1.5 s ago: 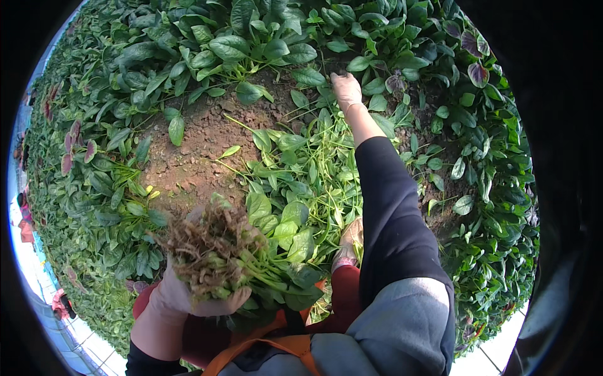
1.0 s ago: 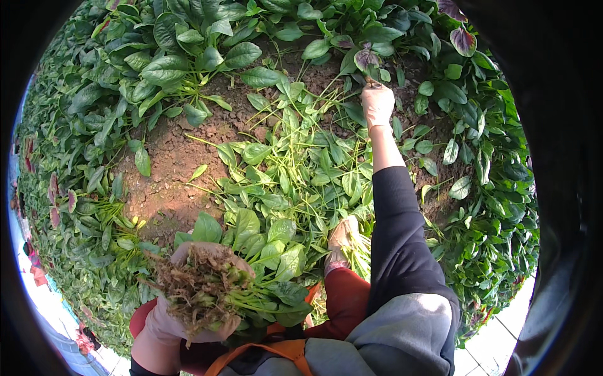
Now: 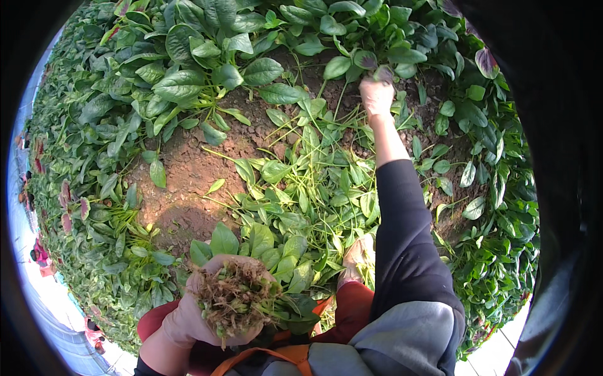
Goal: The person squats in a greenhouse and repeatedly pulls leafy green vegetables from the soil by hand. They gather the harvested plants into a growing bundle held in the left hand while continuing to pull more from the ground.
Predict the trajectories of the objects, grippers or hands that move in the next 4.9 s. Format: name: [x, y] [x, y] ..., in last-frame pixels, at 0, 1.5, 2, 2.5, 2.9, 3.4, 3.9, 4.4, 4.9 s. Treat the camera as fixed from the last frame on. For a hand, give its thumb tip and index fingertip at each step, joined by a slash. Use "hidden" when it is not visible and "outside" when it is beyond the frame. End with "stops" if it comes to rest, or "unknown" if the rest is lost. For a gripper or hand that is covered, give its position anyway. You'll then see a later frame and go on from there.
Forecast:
large bundle of spinach with roots: [247, 282] [239, 307] [164, 338] [165, 336] [187, 330] [190, 302] [196, 315] stops
small bunch of spinach plants: [369, 47] [410, 41] [360, 358] outside [114, 308] [149, 328] [178, 354] [182, 362] [187, 360]
small gray-handled harvesting knife: [373, 83] [347, 91] [347, 91] [347, 91] hidden hidden hidden hidden hidden
left hand: [263, 328]/[251, 267] [261, 349]/[250, 289] [229, 335]/[197, 329] [246, 351]/[225, 342] [208, 338]/[151, 281] [203, 287]/[147, 250] [212, 310]/[147, 262] [216, 306]/[155, 258] [218, 310]/[163, 261]
right hand: [367, 82]/[368, 86] [397, 37]/[410, 53] [365, 229]/[348, 185] outside/[255, 348] unknown

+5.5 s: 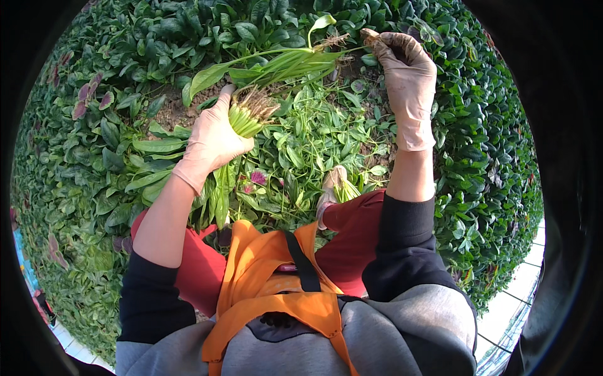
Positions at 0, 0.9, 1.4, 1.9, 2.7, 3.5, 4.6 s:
large bundle of spinach with roots: [226, 149] [229, 152] [227, 150] [224, 150] [225, 147] [229, 152] [260, 190]
small bunch of spinach plants: [281, 66] [286, 77] [289, 67] [289, 67] [285, 60] [293, 61] [322, 111]
left hand: [249, 137]/[230, 83] [253, 144]/[239, 87] [251, 139]/[232, 84] [248, 138]/[228, 85] [250, 134]/[227, 79] [256, 136]/[234, 82] [269, 207]/[295, 139]
right hand: [359, 46]/[365, 30] [315, 54]/[321, 47] [325, 54]/[322, 47] [345, 54]/[340, 55] [336, 62]/[332, 50] [347, 49]/[340, 44] [321, 80]/[301, 71]

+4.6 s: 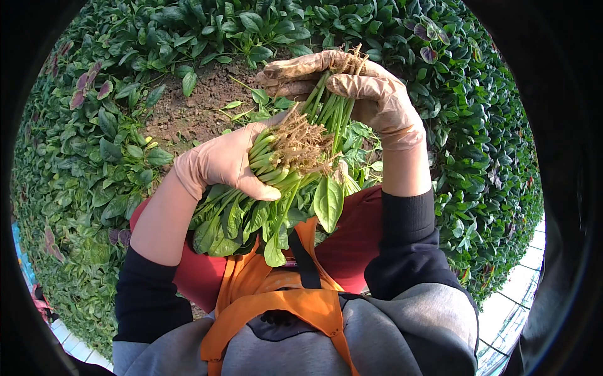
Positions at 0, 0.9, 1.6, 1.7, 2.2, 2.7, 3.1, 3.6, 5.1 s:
large bundle of spinach with roots: [264, 183] [245, 142] [263, 170] [262, 171] [260, 163] [242, 151] [252, 143] [264, 174] [263, 167]
small bunch of spinach plants: [332, 103] [390, 85] [337, 97] [339, 102] [350, 89] [315, 80] [353, 99] [326, 83] [305, 70]
left hand: [274, 201]/[301, 131] [242, 141]/[251, 92] [281, 177]/[295, 120] [281, 176]/[295, 120] [285, 165]/[281, 107] [282, 143]/[279, 86] [279, 145]/[272, 94] [275, 186]/[293, 101] [284, 171]/[276, 104]
right hand: [332, 71]/[311, 61] [446, 41]/[423, 27] [325, 65]/[315, 52] [329, 67]/[317, 54] [346, 53]/[350, 27] [333, 78]/[331, 68] [347, 45]/[332, 36] [360, 27]/[328, 44] [326, 54]/[333, 50]

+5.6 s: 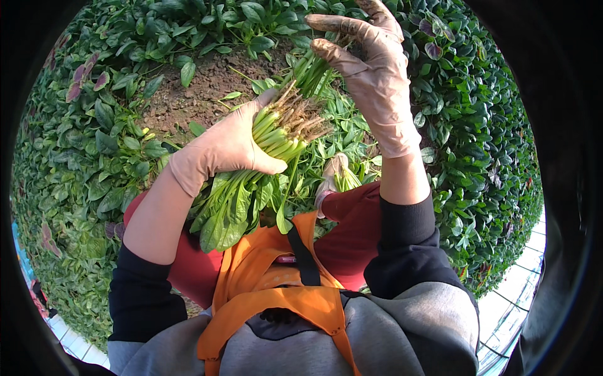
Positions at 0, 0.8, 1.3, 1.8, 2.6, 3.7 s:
large bundle of spinach with roots: [260, 164] [259, 165] [266, 169] [265, 171] [264, 154] [242, 91]
small bunch of spinach plants: [316, 68] [309, 80] [317, 65] [316, 76] [358, 85] [249, 53]
left hand: [284, 170]/[275, 97] [284, 169]/[272, 96] [278, 185]/[299, 109] [277, 187]/[300, 122] [274, 166]/[285, 98] [239, 69]/[238, 44]
right hand: [322, 47]/[334, 20] [303, 65]/[305, 46] [329, 36]/[306, 20] [300, 61]/[277, 57] [363, 10]/[333, 17] [222, 129]/[289, 8]

